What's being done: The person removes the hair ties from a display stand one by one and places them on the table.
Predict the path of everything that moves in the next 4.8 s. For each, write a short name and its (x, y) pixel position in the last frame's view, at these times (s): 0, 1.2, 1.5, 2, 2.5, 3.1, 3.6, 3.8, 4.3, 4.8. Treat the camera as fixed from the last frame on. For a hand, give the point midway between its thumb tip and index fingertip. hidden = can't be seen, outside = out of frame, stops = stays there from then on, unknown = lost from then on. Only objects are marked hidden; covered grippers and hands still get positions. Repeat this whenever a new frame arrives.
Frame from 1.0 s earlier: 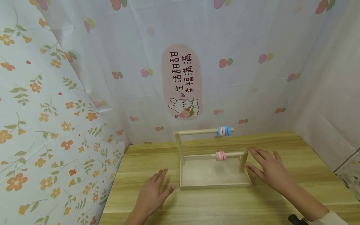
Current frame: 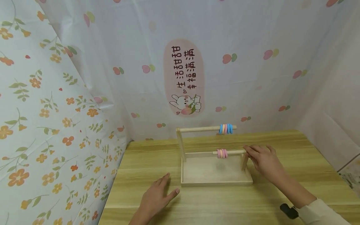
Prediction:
light pink hair tie: (218, 154) (218, 154) (218, 154) (218, 154) (218, 154) (218, 154) (218, 155) (217, 155) (213, 154) (209, 154)
left hand: (175, 183) (190, 168) (196, 164) (205, 160) (214, 156) (219, 154) (222, 154) (221, 154) (218, 154) (214, 153)

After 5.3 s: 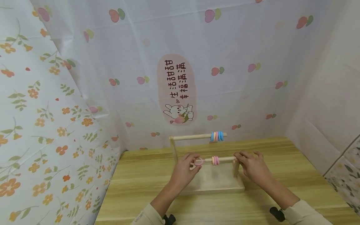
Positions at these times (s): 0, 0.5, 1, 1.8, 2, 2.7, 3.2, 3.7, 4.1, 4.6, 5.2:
light pink hair tie: (199, 162) (195, 166) (192, 173) (186, 189) (186, 194) (185, 210) stops
left hand: (203, 162) (200, 167) (197, 174) (190, 191) (190, 195) (190, 211) (189, 211) (190, 207) (192, 194) (194, 177) (201, 168)

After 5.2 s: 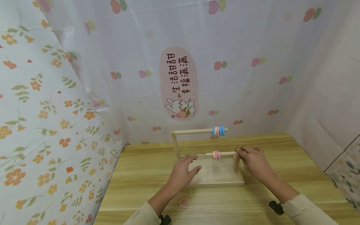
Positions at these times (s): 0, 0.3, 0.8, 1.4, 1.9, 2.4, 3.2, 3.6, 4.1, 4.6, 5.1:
peach hair tie: (214, 155) (214, 155) (214, 155) (214, 155) (214, 155) (212, 156) (205, 155) (203, 156) (201, 157) (198, 159) (197, 167)
left hand: (202, 163) (204, 160) (209, 158) (214, 157) (217, 156) (215, 156) (209, 156) (207, 156) (204, 160) (200, 164) (199, 172)

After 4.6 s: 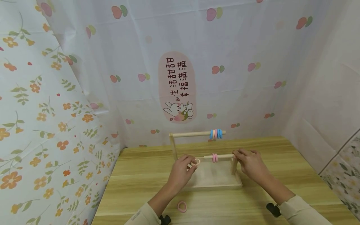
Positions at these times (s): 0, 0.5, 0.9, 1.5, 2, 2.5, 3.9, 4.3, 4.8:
peach hair tie: (196, 162) (196, 169) (196, 176) (198, 187) (199, 197) (198, 204) stops
left hand: (199, 166) (198, 174) (198, 181) (200, 191) (200, 202) (200, 208) (201, 209) (203, 196) (199, 175)

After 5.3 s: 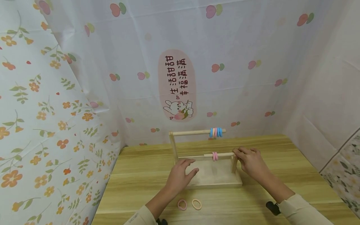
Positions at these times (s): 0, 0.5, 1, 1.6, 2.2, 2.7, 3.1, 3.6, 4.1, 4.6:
left hand: (199, 165) (199, 163) (202, 161) (205, 159) (208, 159) (211, 158) (216, 157) (216, 156) (214, 156) (211, 156)

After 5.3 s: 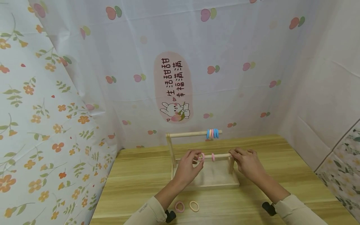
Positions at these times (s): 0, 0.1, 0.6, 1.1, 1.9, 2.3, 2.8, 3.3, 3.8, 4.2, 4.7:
pink hair tie: (201, 157) (201, 157) (199, 158) (197, 159) (195, 164) (195, 168) (196, 174) (201, 181) (205, 186) (208, 189) (209, 195)
left hand: (205, 158) (205, 158) (202, 158) (200, 162) (197, 169) (197, 173) (198, 178) (203, 185) (207, 190) (210, 194) (211, 199)

